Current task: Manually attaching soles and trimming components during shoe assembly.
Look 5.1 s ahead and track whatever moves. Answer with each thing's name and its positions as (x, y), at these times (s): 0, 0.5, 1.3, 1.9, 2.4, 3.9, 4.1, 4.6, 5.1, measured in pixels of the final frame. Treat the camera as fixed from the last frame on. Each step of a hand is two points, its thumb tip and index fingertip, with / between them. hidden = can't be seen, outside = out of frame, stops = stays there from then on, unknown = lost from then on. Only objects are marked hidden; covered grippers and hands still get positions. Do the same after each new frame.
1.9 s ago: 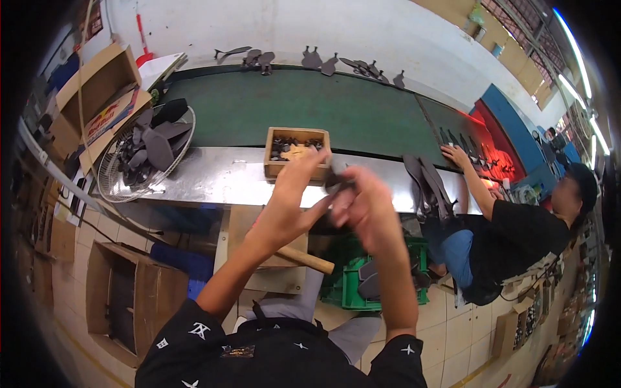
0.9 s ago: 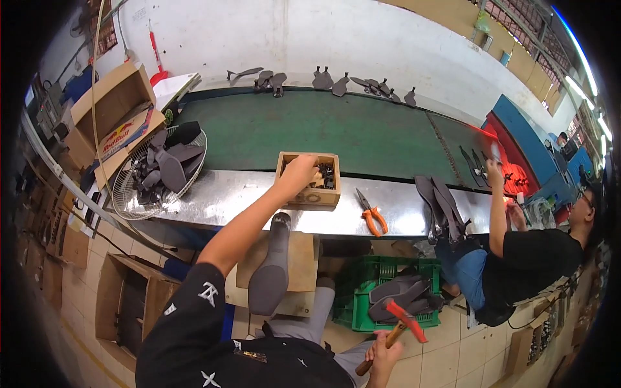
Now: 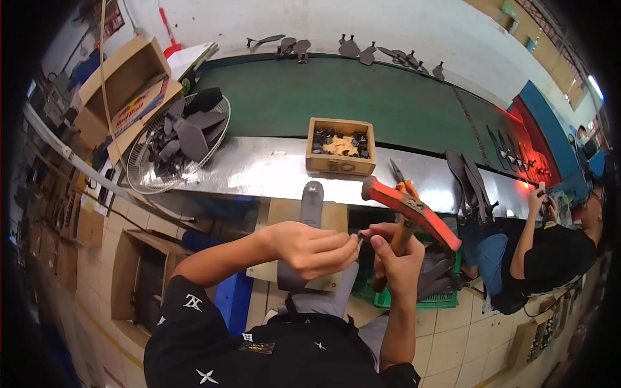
red-headed hammer with wooden handle: (404, 231) (362, 208) (326, 223) (364, 244) (332, 243) (324, 252) stops
orange-handled pliers: (402, 181) (402, 181) (402, 181) (402, 181) (402, 181) (414, 227) (407, 308) (422, 348) (423, 357)
dark gray high-heel sole: (308, 221) (307, 249) (310, 276) (310, 274) (310, 273) (312, 329) (331, 341) (371, 365) (371, 370)
small black heel tip: (362, 237) (334, 213) (325, 220) (319, 224) hidden (331, 285) (357, 309) (396, 334) (397, 336)
left hand: (342, 247)/(351, 240) (320, 209)/(320, 195) (319, 235)/(318, 219) (318, 233)/(320, 222) (321, 241)/(290, 189) (332, 300)/(334, 306) (355, 317)/(355, 327) (392, 348)/(390, 354) (394, 347)/(390, 354)
right hand: (375, 237)/(374, 230) (340, 216)/(339, 213) (327, 230)/(322, 217) (350, 263)/(356, 237) (329, 263)/(333, 237) (417, 244)/(403, 237) (396, 328)/(395, 320) (424, 373)/(424, 354) (415, 380)/(422, 371)

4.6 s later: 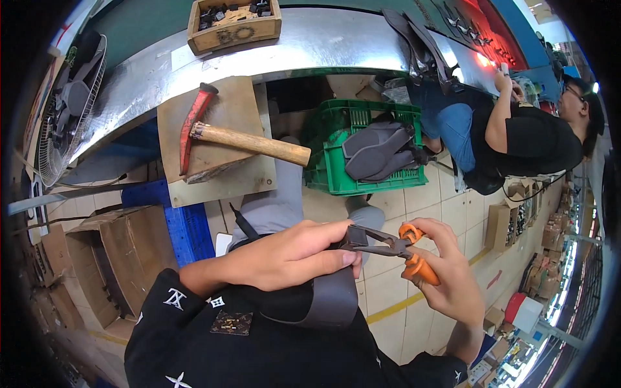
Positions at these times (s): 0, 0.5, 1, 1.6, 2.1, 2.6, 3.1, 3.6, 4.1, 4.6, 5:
red-headed hammer with wooden handle: (231, 139) (231, 139) (231, 139) (231, 139) (231, 139) (231, 139) (231, 139) (294, 171) (421, 182) (402, 137) (435, 108)
orange-handled pliers: (400, 248) (404, 262) (421, 210) (336, 40) stops
dark gray high-heel sole: (327, 296) (331, 299) (306, 307) (243, 315) (220, 277) (422, 41) stops
dark gray high-heel sole: hidden hidden hidden hidden hidden (49, 125) hidden (168, 149) (184, 132) stops
small black heel tip: (356, 236) (358, 237) (329, 237) (246, 234) hidden hidden hidden hidden hidden hidden hidden
left hand: (355, 259)/(356, 266) (358, 256)/(356, 265) (332, 262)/(334, 272) (241, 262)/(273, 282) (217, 231)/(251, 251) (45, 136)/(33, 151) (184, 137)/(133, 72) (201, 77)/(202, 66) (224, 21)/(224, 18) (231, 7)/(228, 3) (233, 158)/(258, 169)
right hand: (411, 281)/(405, 255) (401, 293)/(407, 280) (411, 235)/(417, 213) (276, 162)/(256, 136) (276, 198)/(264, 177) (453, 66)/(447, 75) (243, 132)/(279, 37) (306, 214)/(317, 207) (394, 182)/(387, 180) (362, 140)/(353, 131) (298, 160)/(277, 123)

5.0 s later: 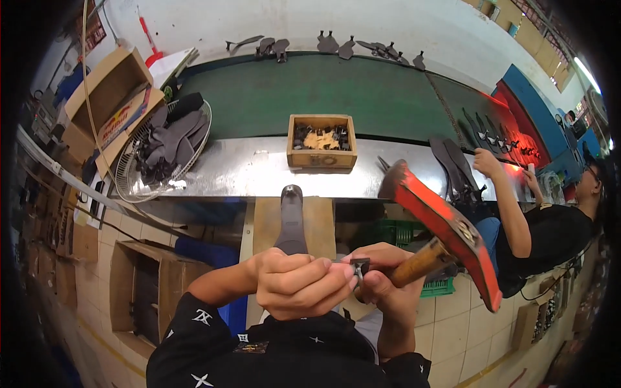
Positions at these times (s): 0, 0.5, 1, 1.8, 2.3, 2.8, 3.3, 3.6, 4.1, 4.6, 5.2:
red-headed hammer with wooden handle: (432, 254) (372, 203) (313, 198) (325, 218) (337, 235) (340, 228) (316, 240) (316, 240) (316, 240) (316, 240) (365, 270)
dark gray high-heel sole: (291, 228) (287, 245) (296, 262) (298, 263) (301, 262) (303, 268) (296, 343) (308, 352) (466, 167) (460, 168) (460, 168)
dark gray high-heel sole: hidden hidden hidden hidden hidden hidden hidden hidden (215, 195) (411, 168) (285, 255)
small black heel tip: (359, 266) (325, 214) (315, 213) (303, 211) (303, 212) (302, 224) hidden hidden hidden hidden hidden
left hand: (334, 267)/(350, 276) (298, 201)/(289, 183) (302, 218)/(300, 204) (303, 221)/(303, 208) (306, 231)/(286, 183) (298, 237)/(296, 224) (301, 310)/(309, 318) (315, 316)/(325, 331) (199, 204)/(199, 184) (348, 200)/(337, 145) (281, 213)/(277, 199)
right hand: (367, 275)/(359, 255) (333, 226)/(334, 219) (308, 211)/(309, 203) (325, 245)/(325, 224) (326, 260)/(331, 236) (335, 254)/(338, 244) (307, 286)/(298, 267) (329, 297)/(310, 300) (477, 181)/(484, 185) (374, 182)/(370, 164) (364, 286)/(374, 282)

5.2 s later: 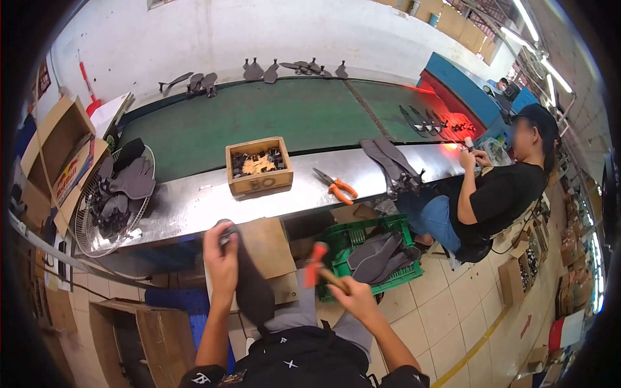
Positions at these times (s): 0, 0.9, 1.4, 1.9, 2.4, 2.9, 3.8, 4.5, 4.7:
red-headed hammer with wooden handle: (327, 275) (389, 272) (363, 253) (332, 255) (284, 213) (262, 229) (272, 239) (277, 235) (260, 252)
dark gray high-heel sole: (247, 276) (251, 260) (251, 260) (251, 260) (260, 276) (265, 282) (268, 277) (289, 332) (300, 355)
small black heel tip: hidden hidden (301, 262) (281, 274) (258, 225) hidden hidden (261, 278) (270, 295)
left hand: (234, 239)/(228, 227) (276, 156)/(275, 159) (286, 268)/(291, 260) (270, 286)/(263, 270) (251, 235)/(244, 222) (254, 238)/(250, 227) (259, 245)/(235, 206) (263, 293)/(262, 289) (271, 310)/(275, 316)
right hand: (331, 290)/(339, 284) (373, 275)/(373, 267) (314, 270)/(312, 250) (287, 282)/(285, 267) (264, 233)/(264, 224) (264, 233)/(257, 222) (265, 249)/(265, 232) (282, 250)/(276, 228) (267, 273)/(258, 249)

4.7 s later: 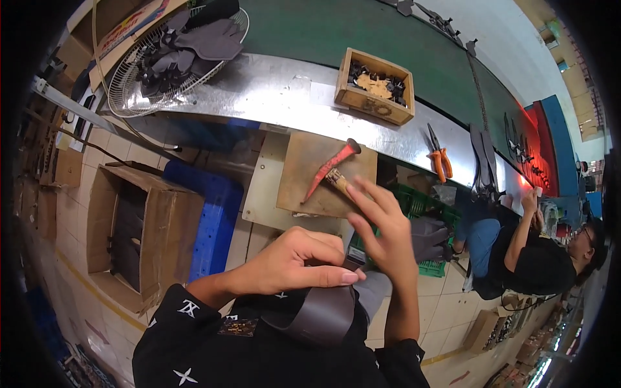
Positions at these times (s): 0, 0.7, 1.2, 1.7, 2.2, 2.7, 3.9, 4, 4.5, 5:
red-headed hammer with wooden handle: (343, 185) (348, 195) (348, 195) (348, 195) (348, 195) (415, 280) (401, 140) (389, 135) (347, 152) (385, 169)
dark gray high-heel sole: (320, 312) (317, 363) (500, 164) (492, 174) (486, 167) stops
dark gray high-heel sole: hidden hidden (170, 147) (241, 48) (284, 176) (321, 198) (323, 199) (321, 212) (327, 225) (328, 223)
small black heel tip: (355, 256) (370, 335) hidden hidden hidden hidden hidden hidden hidden hidden
small black heel tip: hidden hidden hidden hidden hidden hidden (371, 152) (366, 149) (356, 156) (346, 163)
left hand: (353, 280)/(346, 282) (350, 355)/(345, 345) (153, 64)/(164, 54) (286, 59)/(270, 20) (355, 193)/(325, 70) (366, 133)/(363, 94) (356, 156)/(352, 143) (355, 165)/(351, 152) (343, 173)/(344, 154) (339, 170)/(346, 157)
right hand: (348, 218)/(354, 187) (370, 344)/(365, 321) (482, 188)/(477, 189) (505, 143)/(498, 151) (368, 198)/(407, 168) (398, 282)/(405, 278) (377, 163)/(375, 153) (370, 160)/(372, 150) (353, 174)/(354, 157) (377, 210)/(381, 187)

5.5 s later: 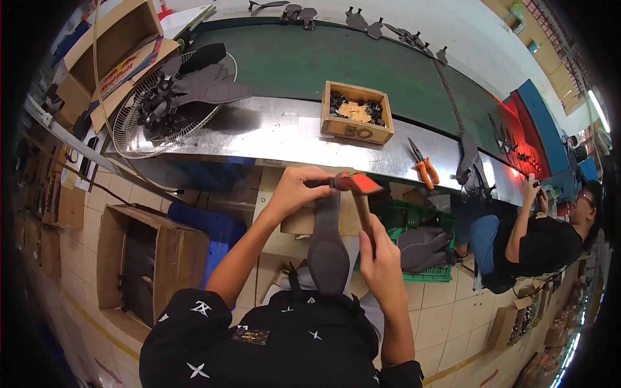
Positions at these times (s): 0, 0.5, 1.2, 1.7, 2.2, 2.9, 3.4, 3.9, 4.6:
red-headed hammer with wooden handle: (361, 202) (377, 194) (330, 207) (333, 209) (333, 209) (333, 209) (333, 209) (366, 229) (425, 292)
dark gray high-heel sole: (328, 241) (328, 241) (339, 335) (347, 277) hidden hidden hidden (446, 140) (446, 140)
dark gray high-heel sole: hidden hidden hidden hidden hidden hidden (434, 160) (309, 230) (305, 216)
small black heel tip: (333, 182) (330, 184) (350, 282) hidden hidden hidden hidden hidden hidden
left hand: (329, 192)/(335, 179) (328, 204)/(312, 148) (349, 293)/(334, 295) (327, 289)/(339, 269) (212, 116)/(213, 110) (252, 163)/(241, 152) (411, 216)/(404, 153) (319, 195)/(298, 172) (325, 105)/(324, 107)
right hand: (363, 235)/(370, 213) (377, 234)/(385, 211) (351, 237)/(352, 215) (404, 224)/(401, 221) (474, 171)/(479, 162) (477, 111)/(481, 102) (445, 187)/(443, 159) (387, 254)/(389, 232) (416, 283)/(410, 283)

